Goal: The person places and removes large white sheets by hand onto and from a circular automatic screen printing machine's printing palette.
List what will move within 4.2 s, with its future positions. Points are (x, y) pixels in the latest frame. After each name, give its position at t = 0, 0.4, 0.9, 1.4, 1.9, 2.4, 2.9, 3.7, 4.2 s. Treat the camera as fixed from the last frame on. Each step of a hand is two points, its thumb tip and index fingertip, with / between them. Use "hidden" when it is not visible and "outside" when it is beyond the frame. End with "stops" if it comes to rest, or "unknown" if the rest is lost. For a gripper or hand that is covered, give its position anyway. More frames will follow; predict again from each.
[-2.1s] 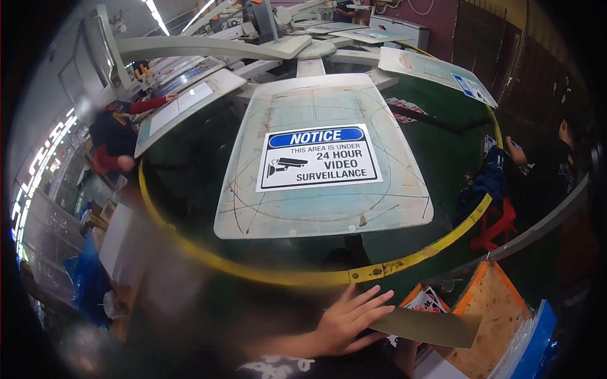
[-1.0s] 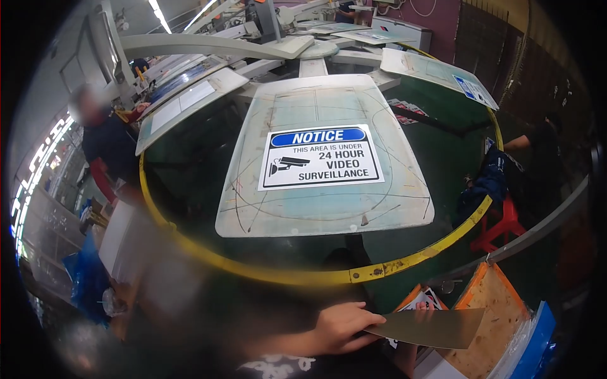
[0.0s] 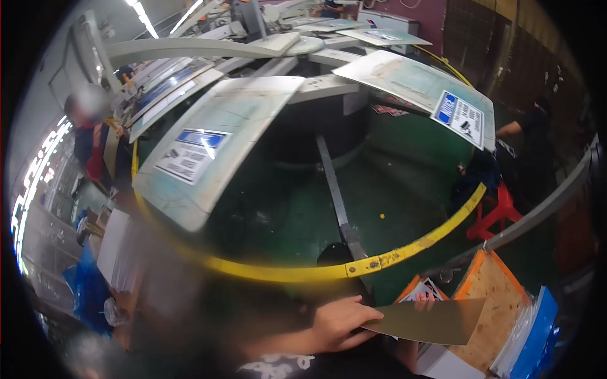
white sheet with gold back: (427, 320) (418, 307) (352, 305) (442, 312) (451, 296) (341, 145) (275, 136) (259, 145) (269, 148)
printed surveillance notice sign: (459, 117) (459, 117) (459, 117) (252, 165) (334, 103) (319, 102) (319, 102) (319, 102) hidden
left hand: (373, 329)/(380, 315) (367, 326)/(376, 309) (239, 230)/(236, 212) (195, 177)/(201, 175) (292, 114)/(292, 114) (310, 147)/(324, 152) (246, 170)/(241, 153) (250, 182)/(242, 165) (249, 179)/(242, 165)
right hand: (437, 299)/(432, 295) (437, 298)/(433, 293) (430, 296)/(419, 290) (442, 296)/(434, 284) (450, 297)/(439, 287) (469, 251)/(463, 246) (360, 162)/(377, 145) (339, 154)/(357, 131) (339, 159)/(360, 137)

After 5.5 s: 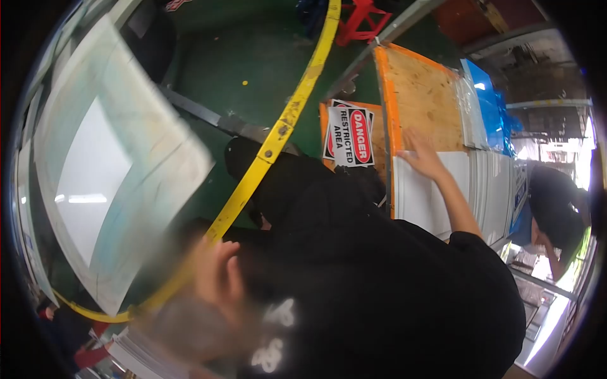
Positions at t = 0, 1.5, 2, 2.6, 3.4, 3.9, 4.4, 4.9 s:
white sheet: (432, 194) (399, 101) (155, 79) (122, 102) (126, 108) (127, 109) (124, 110) (129, 101)
left hand: (228, 255)/(216, 241) (360, 183)/(349, 159) (111, 185)/(99, 173) (114, 181)/(92, 176) (114, 183)/(92, 181) (115, 184)/(94, 180) (112, 185)/(88, 172) (112, 189)/(91, 169)
right hand: (397, 150)/(404, 128) (295, 11)/(329, 2) (248, 23)/(261, 7) (158, 52)/(173, 15) (161, 62)/(172, 25) (162, 67)/(174, 27) (168, 59)/(176, 43) (373, 119)/(376, 103)

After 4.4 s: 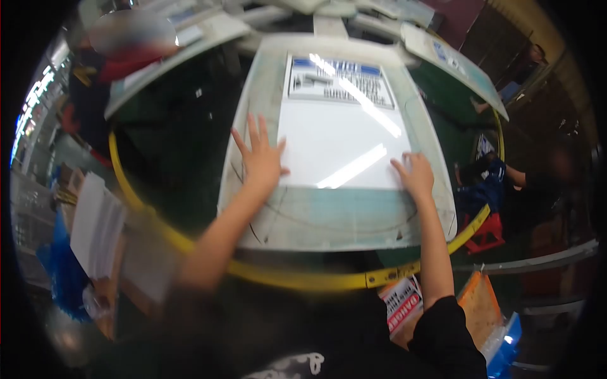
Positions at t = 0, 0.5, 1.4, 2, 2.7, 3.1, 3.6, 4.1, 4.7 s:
white sheet with gold back: hidden hidden (434, 378) (465, 378) (470, 310) (446, 324) (444, 324) (441, 329) (438, 317)
left hand: (285, 172)/(283, 140) (310, 194)/(322, 169) (383, 320)/(410, 321) (415, 350)/(427, 329) (396, 334)/(405, 324) (409, 349)/(419, 332) (431, 346)/(443, 321) (418, 339)/(445, 325) (418, 333)/(440, 320)
right hand: (397, 164)/(408, 159) (443, 318)/(453, 310) (440, 358)/(443, 359) (504, 326)/(497, 336) (515, 324)/(523, 296) (453, 300)/(451, 288) (421, 304)/(426, 292) (438, 313)/(436, 299) (433, 303)/(429, 290)

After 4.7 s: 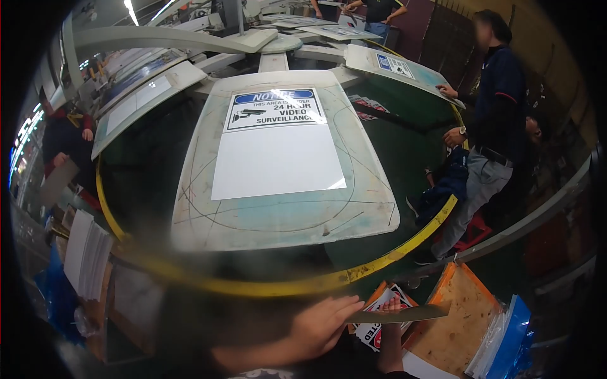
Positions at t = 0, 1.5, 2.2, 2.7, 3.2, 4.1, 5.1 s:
white sheet with gold back: (398, 314) (395, 298) (388, 305) stops
left hand: (344, 323)/(359, 303) (337, 311)/(343, 285) (341, 319)/(350, 295) (342, 319)/(351, 297) (343, 319)/(351, 299) (347, 321)/(353, 305) (348, 321)/(354, 307)
right hand: (406, 304)/(398, 292) (403, 300)/(396, 288) (397, 297)/(390, 294) (403, 297)/(393, 292) (401, 297)/(394, 294) (400, 296)/(396, 290) (395, 296)/(394, 290)

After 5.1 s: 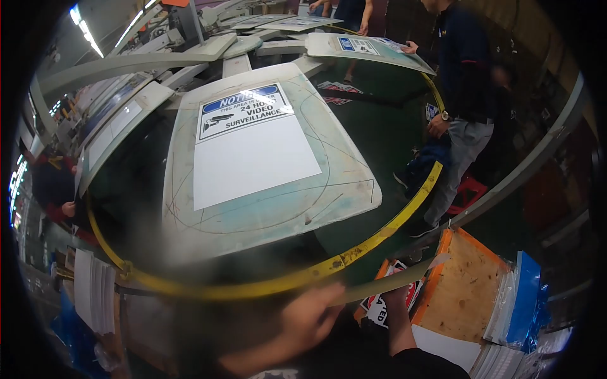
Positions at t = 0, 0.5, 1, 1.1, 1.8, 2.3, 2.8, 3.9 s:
right hand: (395, 272)/(393, 267) (405, 272)/(398, 267) (397, 272)/(393, 268) (399, 272)/(396, 268) (388, 275)/(389, 267) (403, 271)/(399, 267) (382, 275)/(393, 266) (397, 271)/(393, 265)

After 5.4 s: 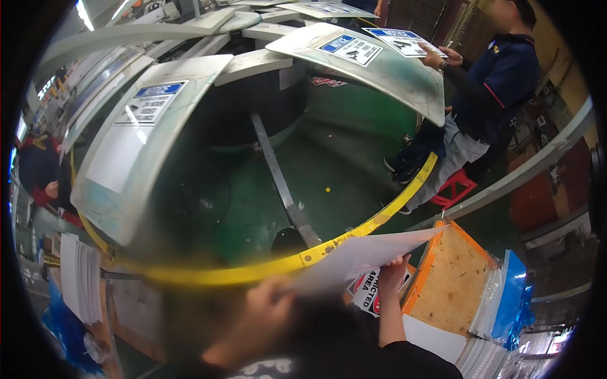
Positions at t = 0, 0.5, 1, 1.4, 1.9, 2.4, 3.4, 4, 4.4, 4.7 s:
white sheet with gold back: (360, 258) (252, 215) (232, 145) (226, 141) (223, 143) (226, 146) (229, 144) (238, 143) stops
left hand: (290, 292)/(289, 282) (203, 270)/(184, 252) (193, 185)/(181, 159) (192, 177)/(181, 158) (193, 177)/(182, 158) (194, 177)/(183, 158) (191, 175)/(184, 158) (257, 251)/(252, 226) (295, 287)/(296, 267) (309, 304)/(314, 285)
right hand: (395, 257)/(390, 251) (339, 241)/(360, 223) (311, 149)/(337, 132) (283, 136)/(313, 117) (283, 138)/(314, 120) (289, 144)/(315, 126) (288, 149)/(302, 139) (417, 281)/(423, 277) (420, 323)/(424, 320) (412, 331)/(425, 324)

